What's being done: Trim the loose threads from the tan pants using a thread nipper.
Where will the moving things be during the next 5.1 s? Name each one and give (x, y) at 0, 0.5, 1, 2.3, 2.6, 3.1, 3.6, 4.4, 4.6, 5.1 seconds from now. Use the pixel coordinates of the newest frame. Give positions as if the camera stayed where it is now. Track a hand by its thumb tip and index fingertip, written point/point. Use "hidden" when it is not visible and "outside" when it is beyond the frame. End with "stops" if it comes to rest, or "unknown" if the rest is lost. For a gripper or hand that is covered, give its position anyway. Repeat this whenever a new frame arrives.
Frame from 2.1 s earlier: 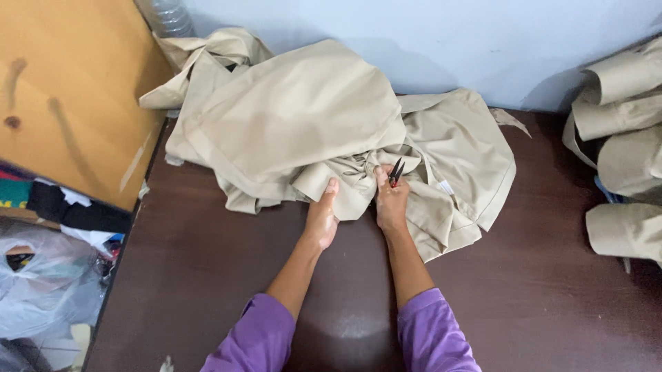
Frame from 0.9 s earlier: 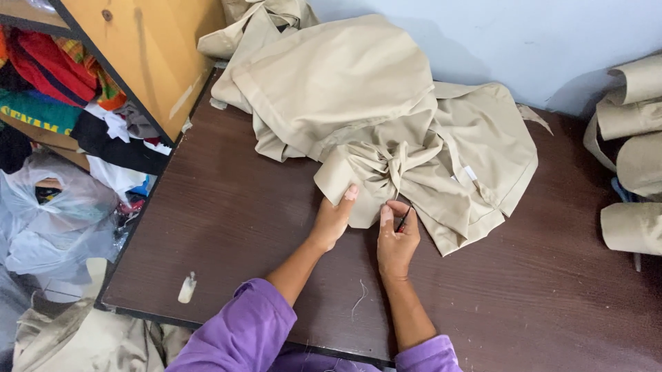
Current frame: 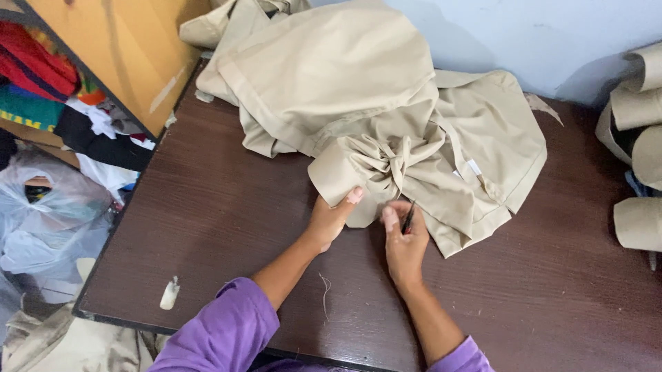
black and red thread nipper: (409, 218) (403, 217) (376, 294) (406, 234) (409, 220) (363, 273) (396, 223) stops
left hand: (367, 190)/(354, 184) (374, 193)/(362, 204) (364, 188)/(362, 180) (378, 203)/(371, 186) (380, 203)/(377, 188) (376, 199)/(378, 188) (370, 195)/(370, 183) stops
right hand: (386, 205)/(386, 207) (387, 206)/(385, 210) (348, 300)/(361, 304) (378, 225)/(378, 222) (394, 212)/(395, 213) (350, 268)/(362, 275) (385, 223)/(390, 218) (385, 223)/(395, 219) (388, 223)/(394, 221) (389, 221)/(389, 224)

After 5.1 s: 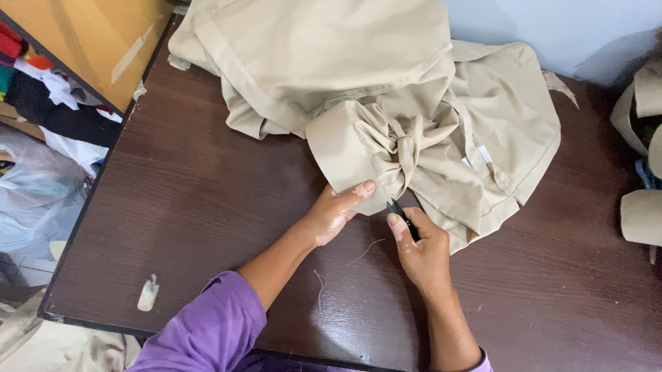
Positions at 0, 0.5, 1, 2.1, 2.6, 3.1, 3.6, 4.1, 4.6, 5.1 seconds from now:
black and red thread nipper: (403, 218) (404, 219) (424, 222) (438, 211) (408, 220) (415, 207) (386, 238) (370, 266) (380, 269) (431, 211)
left hand: (372, 188)/(374, 172) (374, 189)/(375, 171) (383, 205)/(388, 189) (383, 190)/(381, 172) (373, 183)/(376, 172) (376, 183)/(379, 171) (360, 172)/(362, 162) (362, 176)/(371, 164) (364, 176)/(370, 168) (370, 244)/(372, 257)
right hand: (392, 215)/(393, 218) (394, 213)/(390, 217) (403, 204)/(410, 197) (422, 204)/(412, 214) (394, 213)/(395, 214) (413, 209)/(406, 214) (370, 231)/(370, 237) (367, 272)/(363, 303) (357, 261)/(351, 267) (408, 201)/(408, 200)

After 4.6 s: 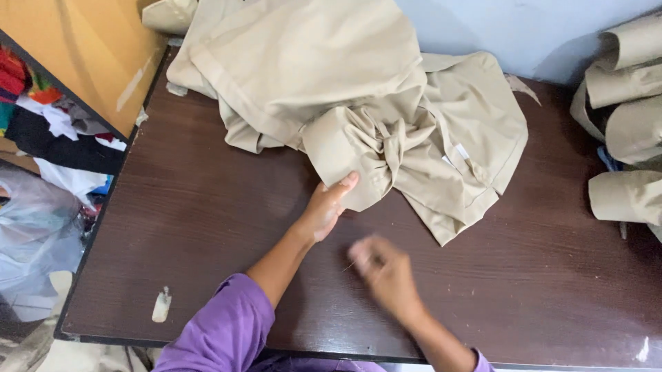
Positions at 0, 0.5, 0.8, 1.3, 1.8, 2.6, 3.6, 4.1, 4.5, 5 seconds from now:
tan garment: (372, 103) (374, 113) (377, 121) (375, 119) stops
black and red thread nipper: (378, 259) (418, 205) (410, 221) (425, 241) (379, 200) (395, 220) (397, 210) (391, 213) (403, 209) (404, 214)
left hand: (356, 178)/(360, 172) (367, 232)/(369, 245) (358, 187)/(372, 175) (370, 202)/(371, 194) (363, 185)/(367, 178) (369, 192)/(369, 189) (362, 193)/(372, 193) (368, 195)/(375, 191) stops
right hand: (356, 255)/(352, 261) (397, 197)/(397, 197) (382, 229)/(385, 223) (393, 235)/(392, 232) (366, 202)/(379, 188) (371, 197)/(379, 191) (385, 211)/(390, 204) (377, 211)/(388, 206) (385, 204)/(389, 200) (374, 204)/(379, 204)

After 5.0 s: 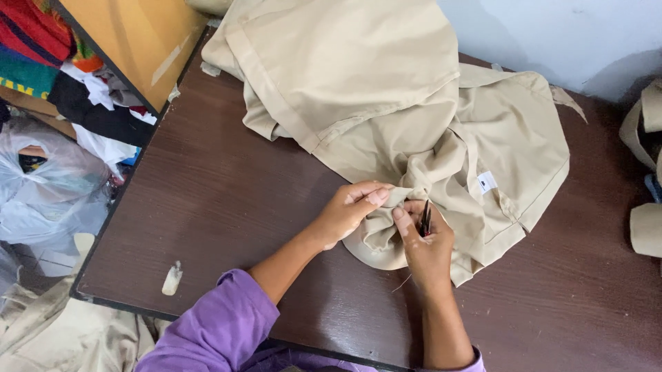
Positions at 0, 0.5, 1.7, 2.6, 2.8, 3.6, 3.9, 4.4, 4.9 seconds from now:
black and red thread nipper: (425, 220) (424, 226) (454, 230) (453, 232) (454, 236) (452, 252) (433, 225) (425, 228) (424, 233)
left hand: (388, 195)/(397, 189) (390, 196)/(399, 188) (384, 197)/(389, 184) (383, 230)/(393, 216) (381, 232)/(394, 217) (390, 224)/(398, 214) (389, 226)/(398, 219) (389, 228)/(405, 219) (388, 228)/(411, 216)
right hand: (394, 205)/(399, 207) (389, 215)/(406, 201) (430, 222)/(422, 223) (416, 211)/(421, 205) (409, 226)/(411, 227) (448, 245)/(432, 272) (418, 228)/(412, 229) (414, 231)/(418, 243) (416, 233)/(433, 258)

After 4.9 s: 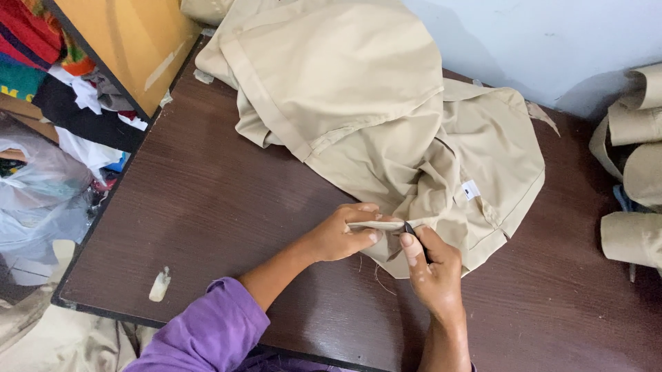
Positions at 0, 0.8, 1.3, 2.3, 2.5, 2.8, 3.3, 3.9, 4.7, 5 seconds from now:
black and red thread nipper: (414, 237) (410, 235) (406, 232) (458, 218) (473, 220) (494, 223) (501, 226) (451, 219) (437, 228) (452, 217)
left hand: (378, 233)/(401, 221) (384, 219)/(394, 201) (380, 224)/(396, 210) (373, 188)/(372, 188) (401, 240)/(392, 234) (379, 323)/(376, 337) (398, 251)/(390, 270) (373, 205)/(365, 204) (386, 230)/(388, 204) (385, 230)/(389, 205)
right hand: (406, 236)/(422, 260) (398, 237)/(404, 246) (397, 234)/(405, 239) (440, 208)/(436, 216) (458, 204)/(454, 214) (477, 212)/(475, 225) (487, 212)/(483, 219) (434, 211)/(427, 222) (414, 214)/(406, 219) (429, 204)/(437, 201)

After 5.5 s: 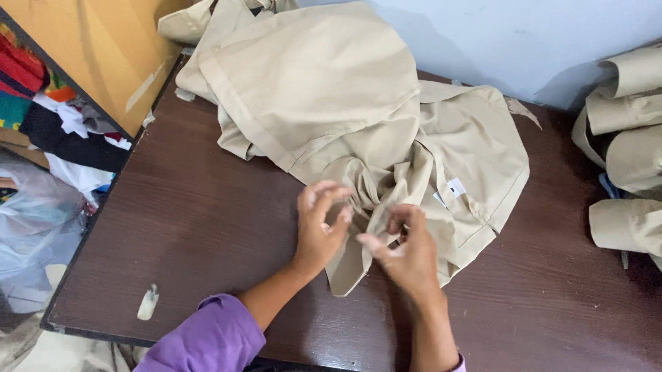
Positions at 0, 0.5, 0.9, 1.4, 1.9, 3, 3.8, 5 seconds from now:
black and red thread nipper: (402, 234) (436, 218) (426, 255) (407, 234) (411, 326) (427, 231) (432, 226) (456, 226)
left hand: (349, 209)/(350, 192) (347, 190)/(346, 180) (354, 204)/(362, 208) (350, 203)/(371, 204) (333, 192)/(359, 187) (323, 179)/(357, 175) (343, 190)/(360, 205) (317, 209)/(333, 210)
right hand: (367, 235)/(395, 213) (408, 202)/(421, 198) (406, 226)/(410, 225) (391, 220)/(388, 221) (385, 323)/(381, 339) (395, 224)/(409, 221) (414, 206)/(412, 213) (443, 209)/(437, 204)

